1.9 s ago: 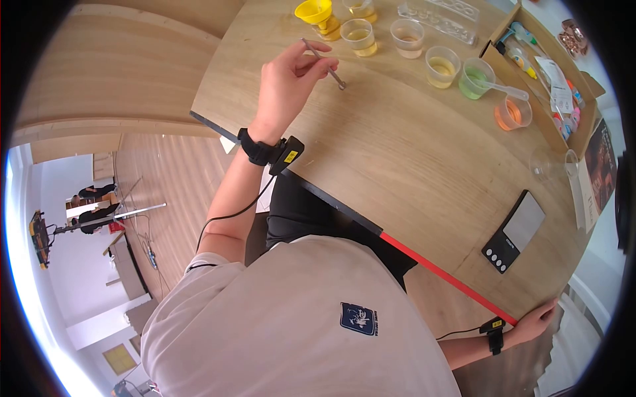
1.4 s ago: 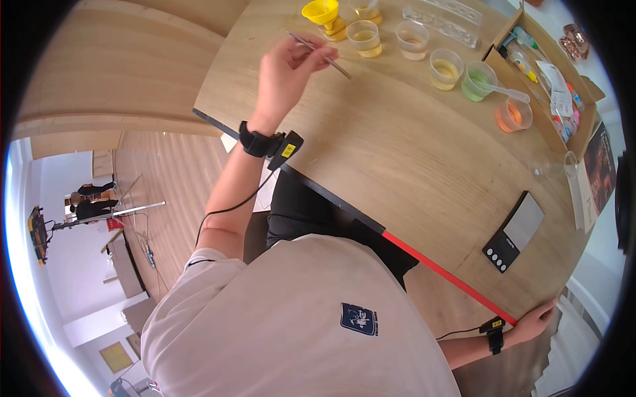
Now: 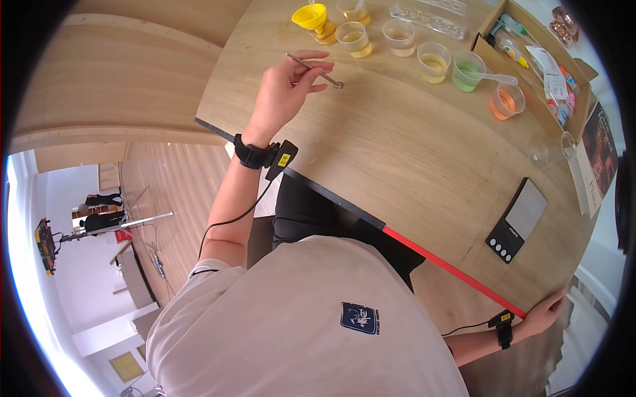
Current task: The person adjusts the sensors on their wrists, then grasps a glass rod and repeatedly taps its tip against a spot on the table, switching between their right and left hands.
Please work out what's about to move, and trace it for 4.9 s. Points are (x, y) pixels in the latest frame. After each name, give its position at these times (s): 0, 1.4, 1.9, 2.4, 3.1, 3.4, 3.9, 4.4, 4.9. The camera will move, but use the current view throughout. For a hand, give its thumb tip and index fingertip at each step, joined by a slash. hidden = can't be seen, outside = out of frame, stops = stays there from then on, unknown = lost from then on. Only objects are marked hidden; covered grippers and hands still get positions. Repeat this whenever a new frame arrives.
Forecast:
thin metal stirring rod: (314, 69) (313, 68) (315, 68) (322, 77) (341, 76) (332, 73) (328, 71) (314, 76) (321, 65)
left hand: (317, 68)/(325, 56) (320, 67)/(326, 61) (321, 67)/(332, 58) (330, 78)/(321, 43) (336, 69)/(324, 42) (321, 67)/(310, 49) (314, 68)/(303, 52) (300, 69)/(293, 54) (307, 58)/(302, 44)

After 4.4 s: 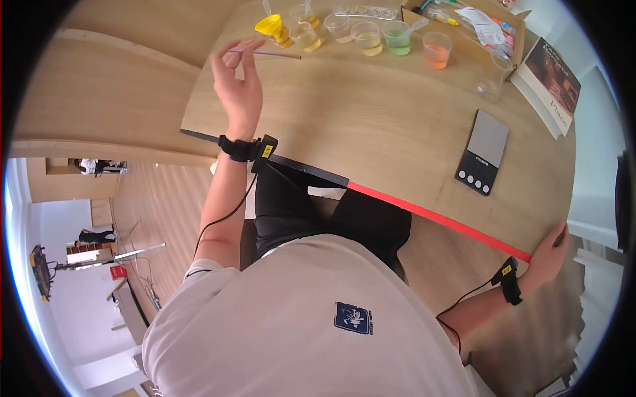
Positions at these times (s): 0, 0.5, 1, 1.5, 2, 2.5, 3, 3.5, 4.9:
thin metal stirring rod: (263, 54) (273, 52) (274, 67) (251, 67) (231, 99) (213, 132) (212, 128) (208, 130) (244, 86)
left hand: (253, 50)/(247, 40) (261, 48)/(257, 38) (259, 52)/(255, 41) (243, 64)/(242, 56) (225, 98)/(225, 98) (209, 129)/(207, 129) (210, 126)/(208, 126) (206, 128)/(205, 128) (242, 89)/(245, 81)
right hand: (561, 221)/(566, 225) (560, 220)/(567, 222) (561, 222)/(567, 225) (564, 227)/(564, 233) (574, 222)/(575, 231) (575, 214)/(575, 227) (575, 215)/(575, 228) (577, 214)/(578, 228) (568, 218)/(568, 231)

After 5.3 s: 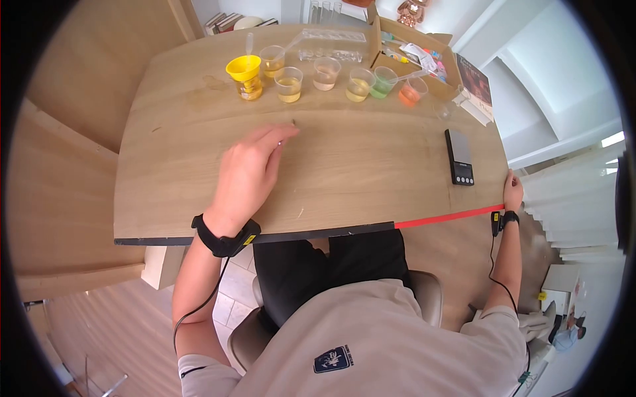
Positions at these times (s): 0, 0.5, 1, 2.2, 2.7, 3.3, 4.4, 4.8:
thin metal stirring rod: (287, 132) (285, 135) (280, 150) (265, 156) (291, 98) (280, 105) (284, 106) (257, 101)
left hand: (278, 144)/(292, 131) (281, 144)/(288, 129) (278, 159)/(286, 144) (262, 159)/(265, 155) (291, 96)/(282, 95) (277, 91)/(276, 95) (282, 99)/(281, 99) (253, 80)/(253, 85)

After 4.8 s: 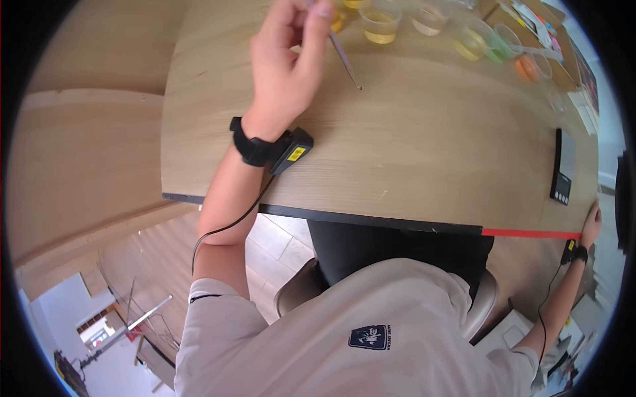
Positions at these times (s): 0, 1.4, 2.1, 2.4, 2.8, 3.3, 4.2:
thin metal stirring rod: (333, 42) (339, 36) (339, 37) (340, 39) (341, 38) (342, 38) (346, 40)
left hand: (324, 12)/(325, 18) (320, 14)/(330, 24) (321, 13)/(334, 15) (322, 13)/(334, 15) (323, 15)/(336, 17) (326, 17)/(338, 17) (331, 16)/(343, 21)

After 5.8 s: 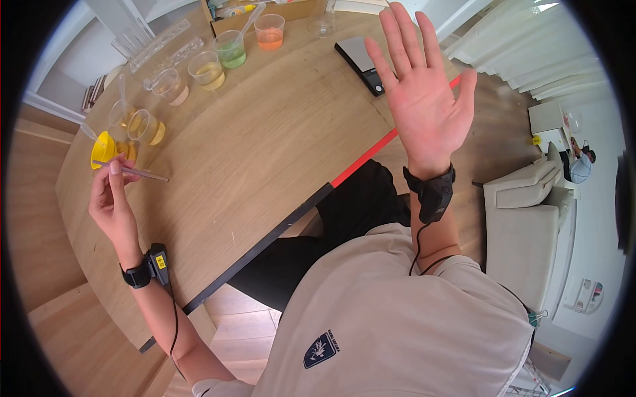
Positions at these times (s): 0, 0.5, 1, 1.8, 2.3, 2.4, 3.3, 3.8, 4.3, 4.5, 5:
thin metal stirring rod: (131, 171) (130, 171) (131, 171) (130, 172) (131, 172) (132, 173) (120, 170) (143, 172) (316, 118) (318, 101) (217, 75)
left hand: (113, 167)/(122, 158) (114, 166)/(122, 158) (115, 166)/(121, 158) (113, 167)/(122, 158) (113, 167)/(123, 160) (113, 167)/(123, 160) (115, 167)/(128, 157) (89, 183)/(125, 129) (82, 283)/(66, 219) (73, 311)/(61, 228) (129, 314)/(115, 205)
right hand: (477, 65)/(419, 12) (482, 66)/(420, 10) (470, 66)/(461, 90) (464, 64)/(438, 89) (478, 70)/(396, 17) (474, 71)/(397, 17) (451, 60)/(374, 21) (155, 191)/(163, 176) (312, 117)/(300, 113) (313, 105)/(296, 102) (286, 44)/(184, 39)

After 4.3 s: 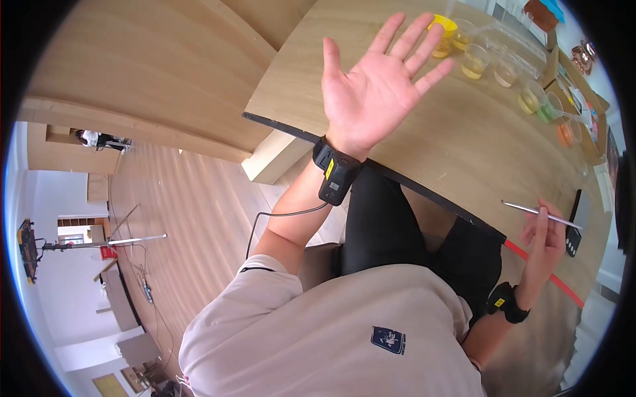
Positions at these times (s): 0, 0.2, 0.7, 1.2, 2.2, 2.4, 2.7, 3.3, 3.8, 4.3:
thin metal stirring rod: (542, 213) (556, 210) (567, 137) (538, 140) (500, 187) (496, 189) (433, 177) (427, 165) (432, 165) (434, 159)
left hand: (324, 36)/(403, 9) (310, 27)/(394, 4) (411, 111)/(463, 72) (405, 180)/(464, 81) (305, 82)/(392, 44) (311, 91)/(387, 49) (295, 90)/(384, 43) (285, 96)/(389, 47) (286, 93)/(388, 43) unknown
right hand: (542, 211)/(539, 199) (554, 209)/(548, 193) (595, 181)/(576, 101) (569, 187)/(531, 90) (492, 182)/(484, 139) (480, 182)/(492, 137) (366, 202)/(456, 136) (358, 194)/(436, 124) (365, 183)/(437, 125) (366, 180)/(435, 123)

